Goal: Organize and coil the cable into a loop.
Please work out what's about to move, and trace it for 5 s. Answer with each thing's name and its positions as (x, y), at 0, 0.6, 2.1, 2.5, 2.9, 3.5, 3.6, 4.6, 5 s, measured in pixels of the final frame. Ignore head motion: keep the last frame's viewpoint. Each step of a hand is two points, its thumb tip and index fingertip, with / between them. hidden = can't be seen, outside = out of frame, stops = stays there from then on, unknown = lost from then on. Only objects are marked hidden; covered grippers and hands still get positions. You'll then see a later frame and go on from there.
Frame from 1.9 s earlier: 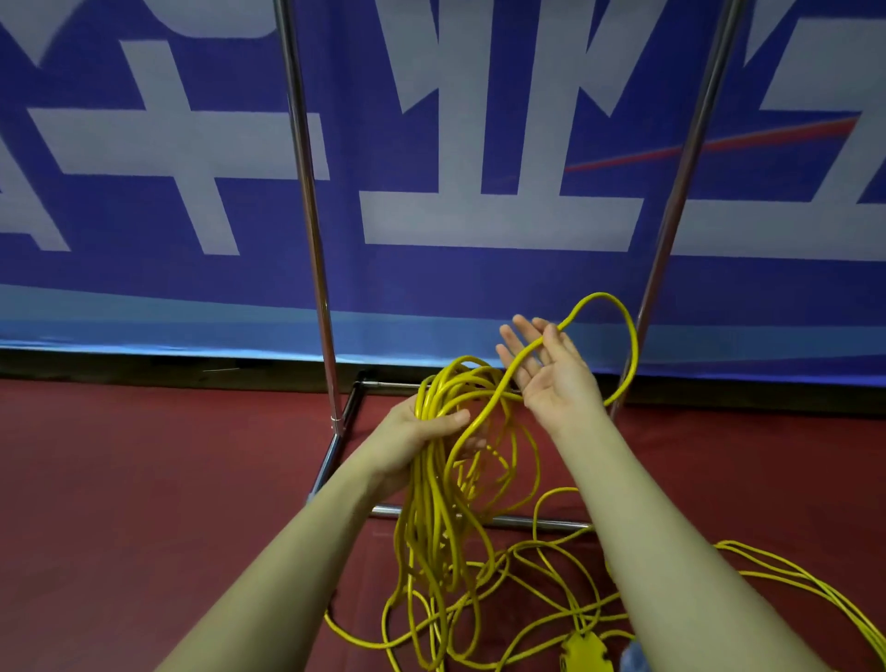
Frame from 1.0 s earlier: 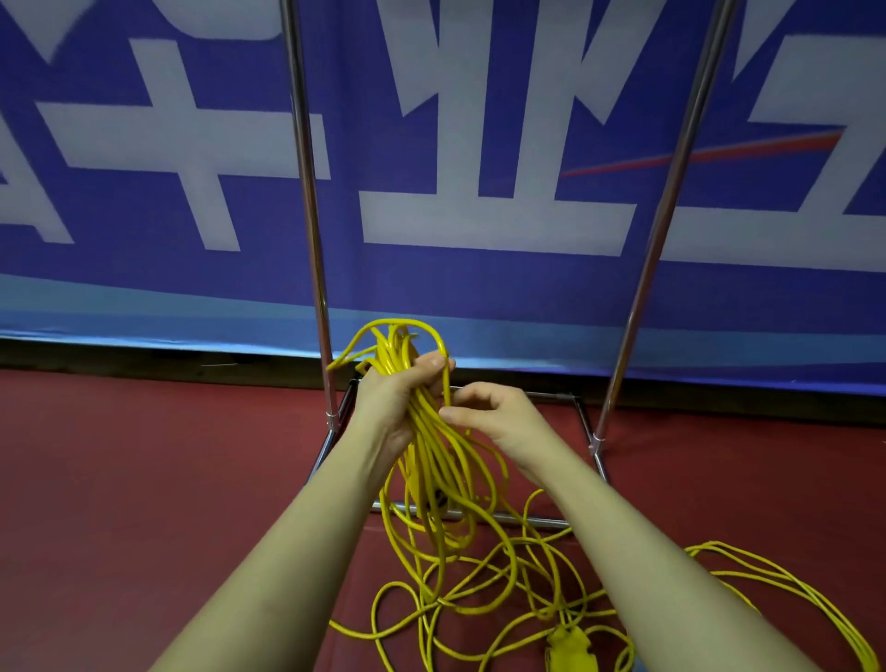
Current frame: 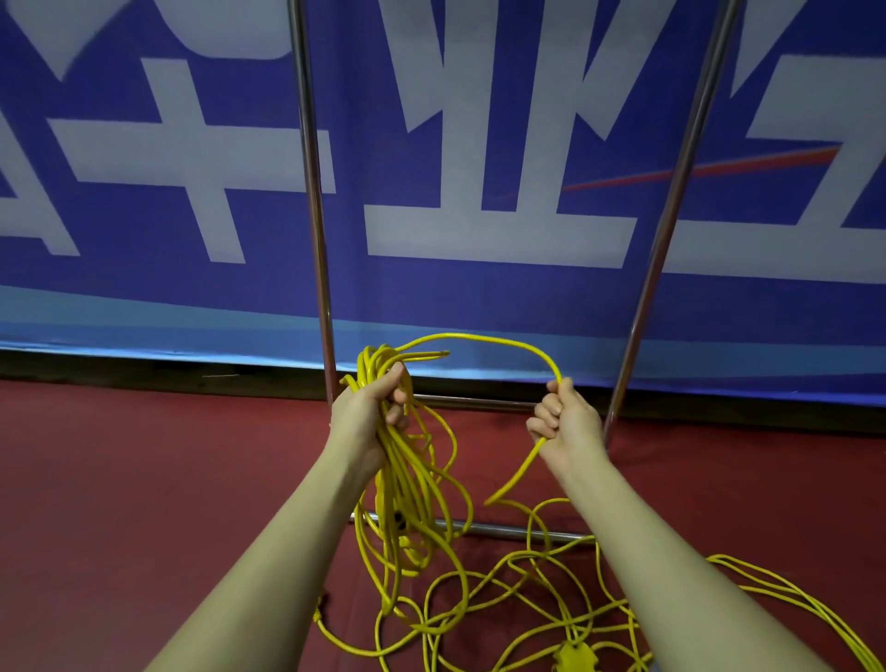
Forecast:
yellow extension cord: (401, 471) (454, 487) (395, 463) (412, 466) (431, 480) (432, 450) (424, 452) (461, 492) (435, 453)
left hand: (404, 366)/(402, 374) (493, 441)/(478, 429) (412, 372)/(420, 386) (425, 375)/(426, 381) (469, 439)/(466, 418) (435, 366)/(425, 353) (428, 364)/(419, 353) (488, 444)/(477, 425) (435, 369)/(417, 362)
right hand: (561, 378)/(546, 388) (589, 352)/(585, 355) (504, 392)/(512, 397) (523, 370)/(511, 373) (516, 332)/(502, 332) (461, 437)/(450, 430) (450, 451)/(443, 441) (542, 321)/(522, 315) (458, 430)/(458, 429)

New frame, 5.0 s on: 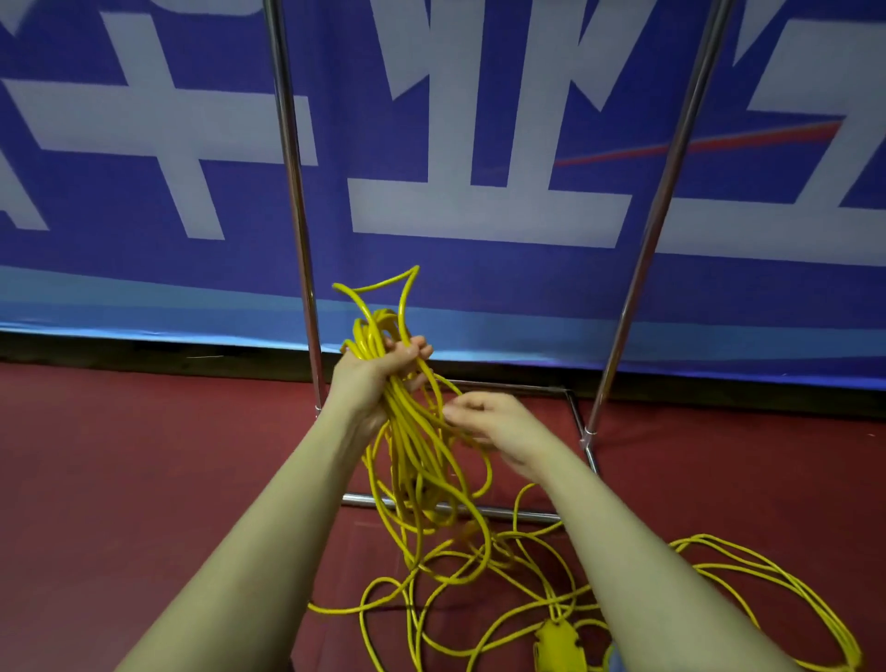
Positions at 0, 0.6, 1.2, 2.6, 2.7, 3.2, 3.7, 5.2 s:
yellow extension cord: (415, 436) (379, 456) (412, 453) (372, 472) (382, 472) (402, 461) (387, 466) (389, 442)
left hand: (417, 350)/(397, 343) (411, 381)/(402, 374) (428, 373)/(410, 363) (409, 384)/(409, 384) (420, 391)/(423, 387) (424, 370)/(421, 367) (419, 376)/(415, 380) (376, 333)/(377, 343)
right hand: (441, 413)/(440, 412) (503, 352)/(488, 357) (465, 376)/(457, 378) (456, 403)/(452, 410) (449, 393)/(444, 399) (475, 396)/(477, 390) (497, 349)/(488, 358) (546, 368)/(536, 370)

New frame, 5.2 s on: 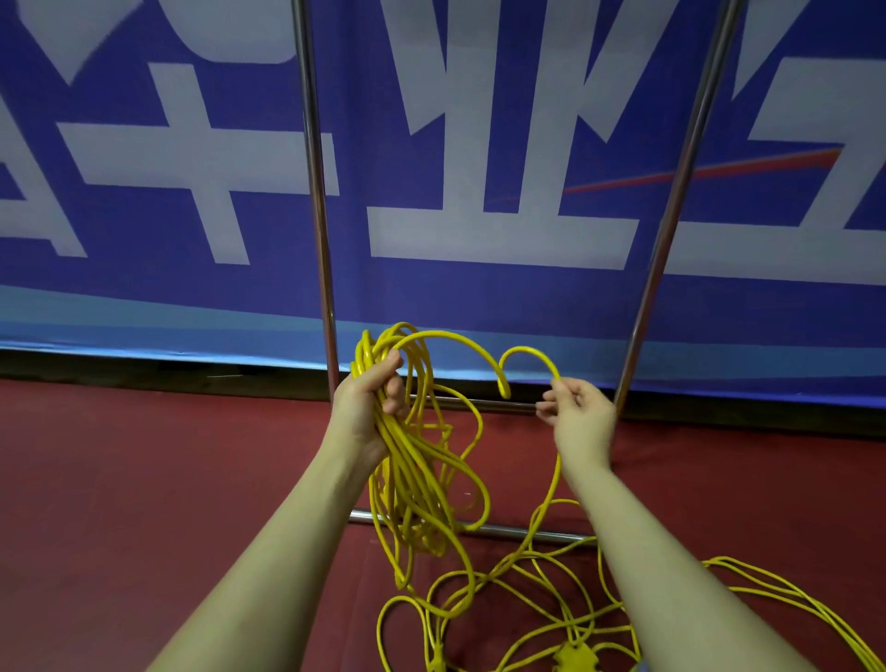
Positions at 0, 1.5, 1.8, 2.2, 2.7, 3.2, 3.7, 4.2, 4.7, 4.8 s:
yellow extension cord: (411, 457) (433, 487) (465, 491) (458, 469) (417, 462) (399, 459) (418, 465) (453, 478) (416, 478) (415, 482)
left hand: (400, 352)/(402, 362) (465, 414)/(463, 409) (500, 446)/(495, 422) (473, 382)/(465, 367) (429, 373)/(429, 369) (412, 370)/(417, 376) (438, 384)/(445, 382) (468, 392)/(472, 389) (442, 390)/(451, 392) (443, 393)/(452, 395)
right hand: (561, 386)/(551, 388) (558, 322)/(542, 319) (560, 320)/(542, 312) (510, 389)/(501, 394) (527, 371)/(510, 371) (535, 409)/(527, 407) (496, 423)/(484, 421) (506, 398)/(524, 398) (514, 395)/(508, 397) (499, 407)/(495, 406)

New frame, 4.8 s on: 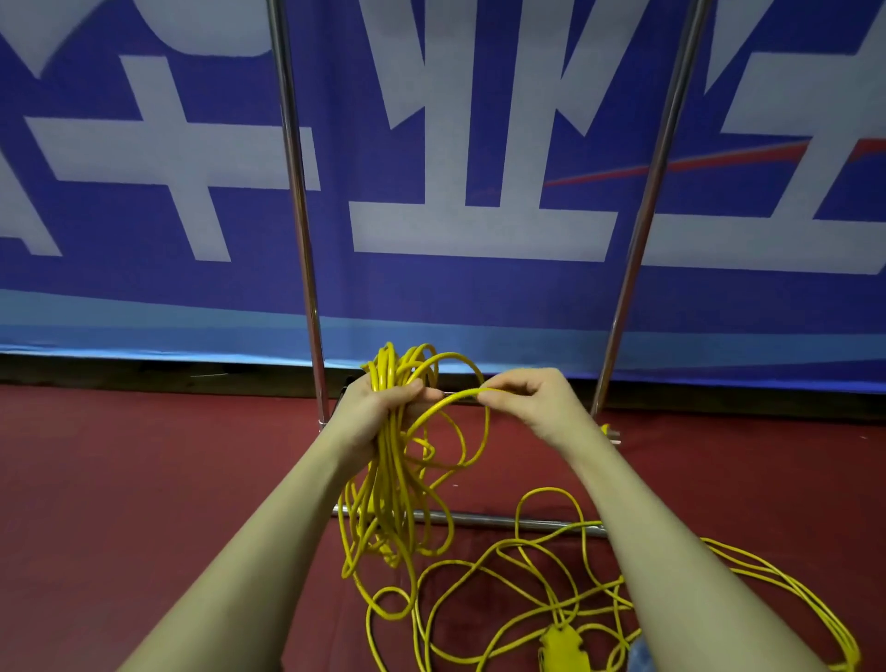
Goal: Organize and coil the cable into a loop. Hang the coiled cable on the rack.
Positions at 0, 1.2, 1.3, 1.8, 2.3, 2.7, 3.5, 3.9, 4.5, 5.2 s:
yellow extension cord: (397, 471) (390, 475) (393, 474) (409, 482) (383, 475) (398, 486) (412, 485) (429, 503) (445, 498) (435, 468)
left hand: (424, 384)/(433, 385) (415, 380)/(426, 392) (414, 378)/(425, 391) (423, 386)/(432, 392) (406, 387)/(410, 392) (443, 406)/(449, 410) (449, 439)/(428, 437) (440, 442)/(429, 440) (422, 461)/(427, 434) (430, 369)/(398, 381)
right hand: (479, 396)/(475, 395) (481, 402)/(479, 401) (482, 394)/(479, 393) (494, 393)/(493, 396) (491, 411)/(498, 413) (465, 432)/(471, 418) (462, 431)/(464, 352) (447, 445)/(443, 405) (469, 386)/(473, 387) (490, 437)/(488, 418)

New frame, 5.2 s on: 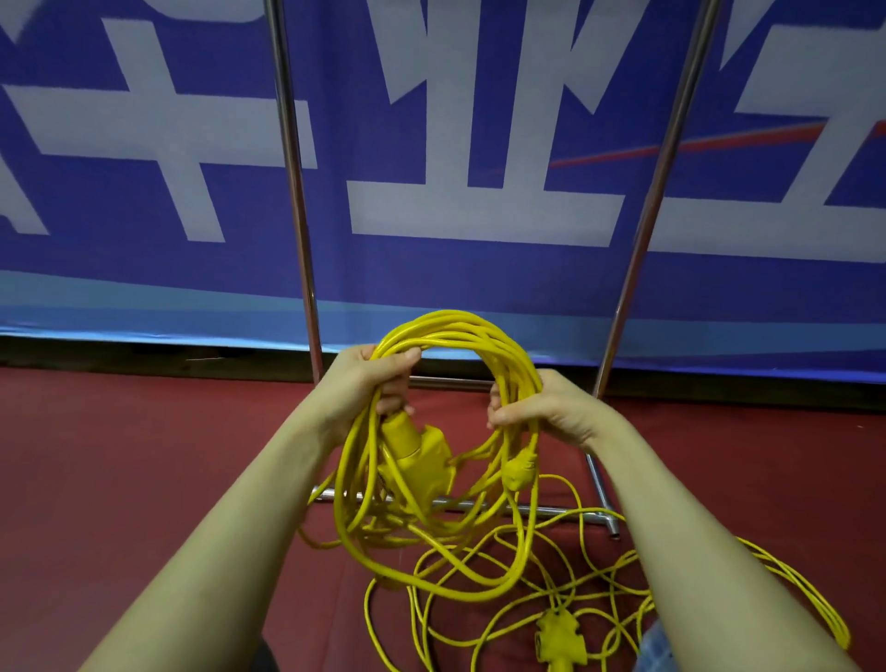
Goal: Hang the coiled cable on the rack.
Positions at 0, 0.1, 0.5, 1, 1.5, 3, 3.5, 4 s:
yellow extension cord: (436, 457) (438, 454) (444, 458) (446, 442) (434, 437) (436, 249) (376, 156) (374, 78)
left hand: (432, 357)/(399, 369) (418, 347)/(396, 367) (406, 323)/(390, 359) (391, 337)/(359, 371) (350, 371)/(318, 385) (290, 57)/(295, 175) (284, 40)/(309, 80) outside
right hand: (493, 426)/(491, 407) (493, 430)/(488, 411) (504, 415)/(486, 407) (502, 389)/(510, 386) (521, 366)/(528, 352) (537, 112)/(530, 143) outside outside

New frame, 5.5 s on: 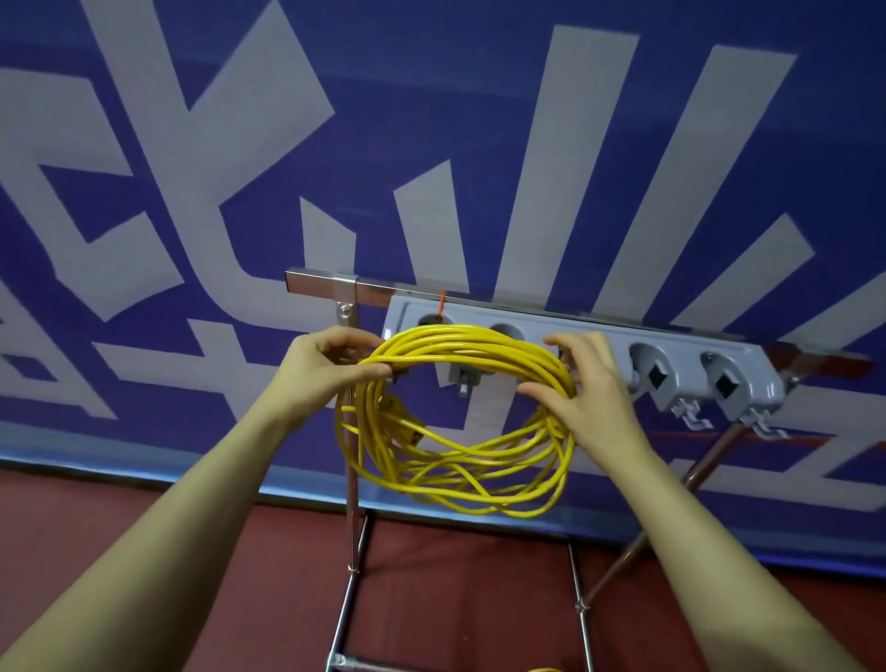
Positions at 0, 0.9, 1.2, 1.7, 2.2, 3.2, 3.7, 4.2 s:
left hand: (389, 372)/(386, 347) (377, 377)/(373, 373) (380, 383)/(379, 378) (374, 399)/(379, 377) (385, 418)/(373, 372) (497, 542)/(464, 476) (509, 531)/(469, 492) (529, 529)/(504, 454)
right hand: (519, 383)/(540, 346) (554, 394)/(553, 390) (552, 406)/(550, 401) (516, 372)/(542, 362) (482, 376)/(500, 318) (496, 353)/(494, 317) stops

